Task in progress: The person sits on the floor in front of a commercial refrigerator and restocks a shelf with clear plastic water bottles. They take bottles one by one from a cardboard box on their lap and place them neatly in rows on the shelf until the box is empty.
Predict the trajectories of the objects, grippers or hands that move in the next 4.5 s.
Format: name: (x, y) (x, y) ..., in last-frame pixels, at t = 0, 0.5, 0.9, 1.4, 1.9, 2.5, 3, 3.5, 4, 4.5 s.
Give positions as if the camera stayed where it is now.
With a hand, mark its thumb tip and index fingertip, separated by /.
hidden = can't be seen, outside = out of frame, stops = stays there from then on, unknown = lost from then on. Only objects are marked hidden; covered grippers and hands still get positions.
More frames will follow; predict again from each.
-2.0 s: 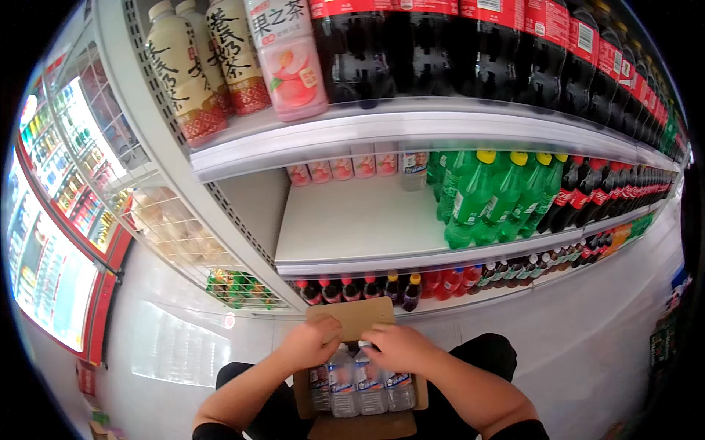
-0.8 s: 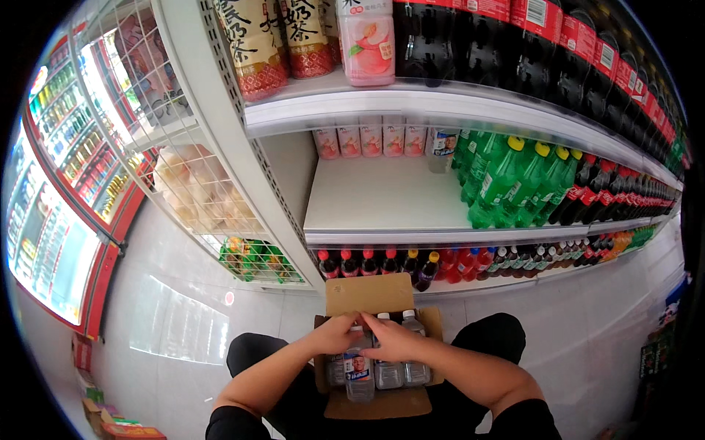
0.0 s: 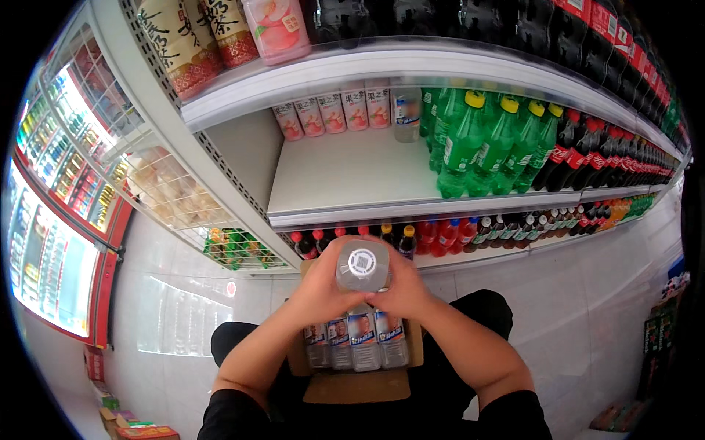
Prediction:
clear water bottle: (362, 269) (408, 141) (413, 120) (410, 122) stops
clear water bottle: (391, 335) (391, 335) (391, 335) (391, 335) (391, 335) (395, 338) (383, 340) (385, 339) (388, 274) (408, 146)
left hand: (371, 293)/(361, 241) (420, 156)/(403, 123) (415, 134)/(399, 112) (404, 146)/(383, 118) (368, 280)/(372, 260) (361, 328)/(367, 305) (359, 328)/(364, 306) (359, 328)/(362, 308) (362, 325)/(367, 303) (361, 324)/(367, 300)
right hand: (360, 290)/(368, 242) (419, 224)/(421, 208) (405, 236)/(405, 224) (393, 251)/(391, 241) (376, 304)/(376, 289) (365, 328)/(371, 296) (361, 341)/(369, 306) (374, 332)/(373, 311) (415, 246)/(413, 225) (413, 134)/(416, 108)

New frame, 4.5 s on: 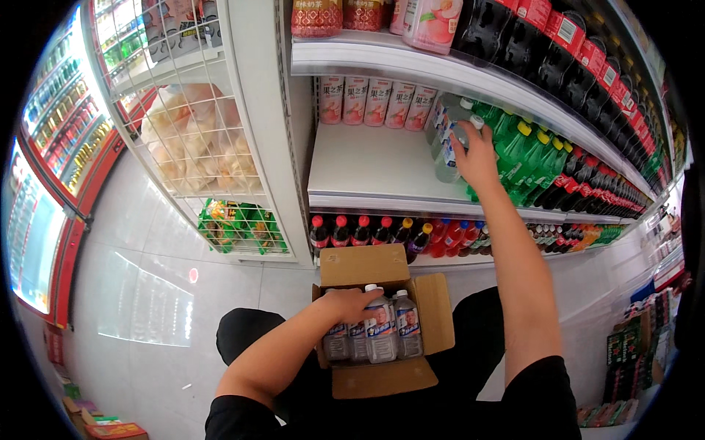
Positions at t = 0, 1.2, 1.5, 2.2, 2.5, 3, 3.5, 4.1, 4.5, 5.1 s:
clear water bottle: (379, 326) (377, 327) (377, 327) (441, 220) (474, 170) (468, 160) stops
left hand: (377, 314)/(380, 292) (360, 327)/(356, 292) (350, 324)/(349, 304) (359, 323)/(351, 306) (360, 323)/(352, 307) (359, 324)/(358, 304) (356, 324)/(356, 302) (350, 321)/(346, 302) (352, 319)/(349, 297) (353, 322)/(354, 299)
right hand: (455, 142)/(461, 120) (366, 331)/(368, 294) (359, 328)/(361, 304) (443, 218)/(454, 191) (472, 173)/(482, 151) (457, 178)/(465, 145) (410, 234)/(416, 204) (357, 319)/(349, 299) (354, 328)/(350, 306) (380, 350)/(374, 340)

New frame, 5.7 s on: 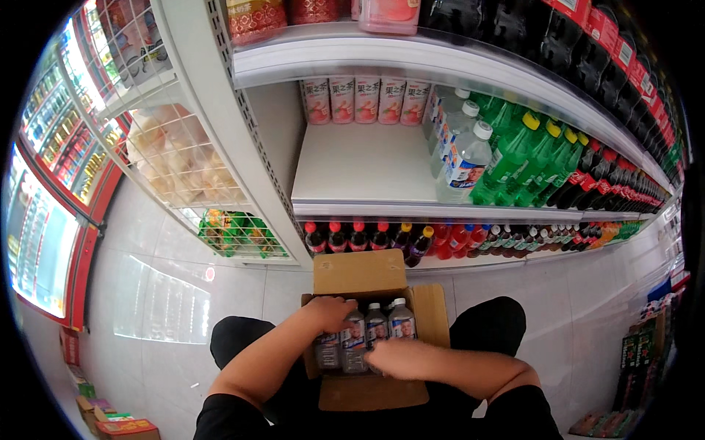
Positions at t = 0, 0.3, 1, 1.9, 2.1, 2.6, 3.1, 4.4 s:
clear water bottle: (377, 359) (378, 339) (385, 200) (411, 119) (419, 116) (418, 111) stops
right hand: (386, 371)/(380, 362) (373, 344)/(378, 330) (410, 167)/(413, 149) (401, 172)/(402, 129) (395, 163)/(403, 132) (402, 148)/(407, 128) (396, 155)/(405, 141) (395, 151)/(412, 140)

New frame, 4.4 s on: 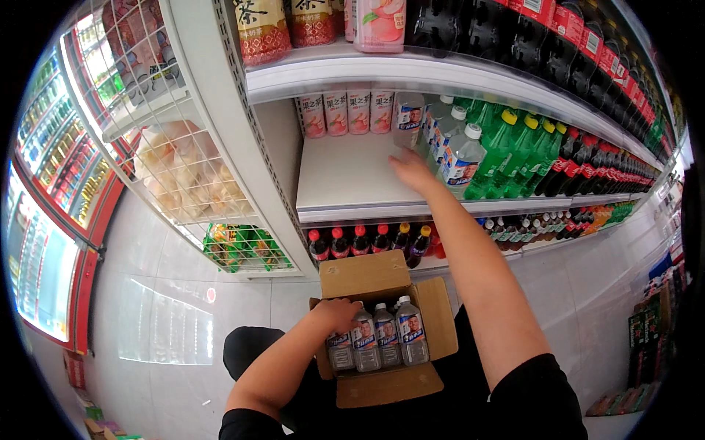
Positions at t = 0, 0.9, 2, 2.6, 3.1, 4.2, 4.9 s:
clear water bottle: (411, 331) (411, 340) (388, 334) (395, 326) (405, 152) (411, 128) (411, 118)
right hand: (387, 158)/(402, 147) (393, 323)/(394, 305) (364, 336)/(367, 308) (376, 318)/(377, 298) (404, 150)/(413, 121) (408, 123)/(410, 100) (363, 346)/(369, 328)

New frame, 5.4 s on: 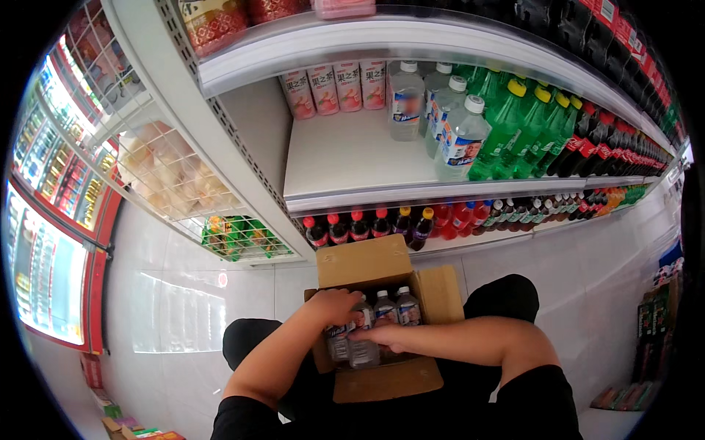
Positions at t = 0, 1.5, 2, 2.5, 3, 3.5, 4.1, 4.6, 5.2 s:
clear water bottle: (362, 334) (395, 131) (412, 115) (420, 110) stops
clear water bottle: (337, 335) (337, 335) (337, 335) (337, 335) (341, 332) (338, 335) (359, 313) (371, 289) (416, 169)
left hand: (360, 316)/(359, 296) (399, 156)/(389, 137) (415, 136)/(404, 116) (402, 206)/(398, 168) (359, 308)/(360, 294) (351, 313)/(352, 294) (355, 281)/(339, 248) (365, 272)/(362, 239) (421, 186)/(401, 150)
right hand: (347, 336)/(361, 334) (413, 225)/(415, 218) (406, 238)/(404, 221) (394, 270)/(391, 258) (346, 337)/(352, 322) (339, 353)/(338, 350) (360, 331)/(348, 333) (397, 277)/(381, 251) (426, 214)/(438, 179)

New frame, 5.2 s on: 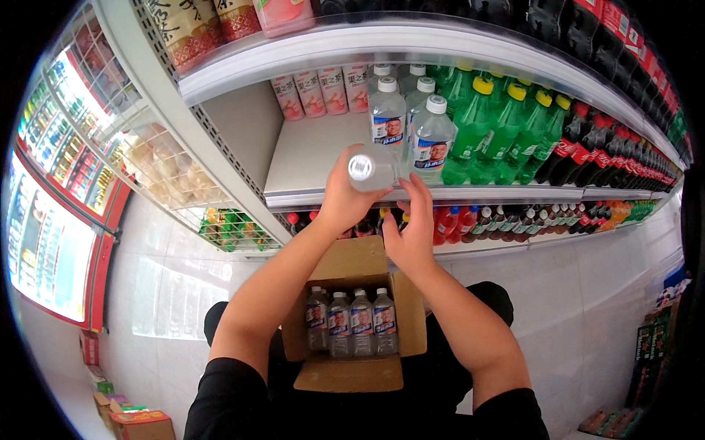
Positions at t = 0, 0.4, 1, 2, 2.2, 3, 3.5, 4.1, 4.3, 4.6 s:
clear water bottle: (372, 170) (389, 140) (393, 142) stops
clear water bottle: (339, 326) (339, 326) (339, 326) (339, 326) (339, 326) (339, 326) (339, 326) (337, 326) (351, 325) (331, 291)
clear water bottle: (384, 322) (384, 322) (384, 322) (384, 322) (384, 322) (393, 323) (385, 331) (383, 344) stops
left hand: (388, 187)/(370, 152) (391, 173)/(371, 136) (365, 114)/(379, 115) (335, 299)/(340, 286) (328, 308)/(330, 293) (331, 305)/(333, 287) (331, 306)/(328, 291) (333, 322)/(349, 301) (338, 344)/(364, 319) (319, 296)/(343, 279)
right hand: (393, 215)/(404, 181) (417, 198)/(435, 166) (413, 199)/(434, 165) (358, 274)/(356, 261) (365, 324)/(364, 312) (356, 301)/(368, 293) (358, 327)/(372, 315) (362, 352)/(366, 339) (356, 302)/(375, 301) (366, 264)/(378, 270)

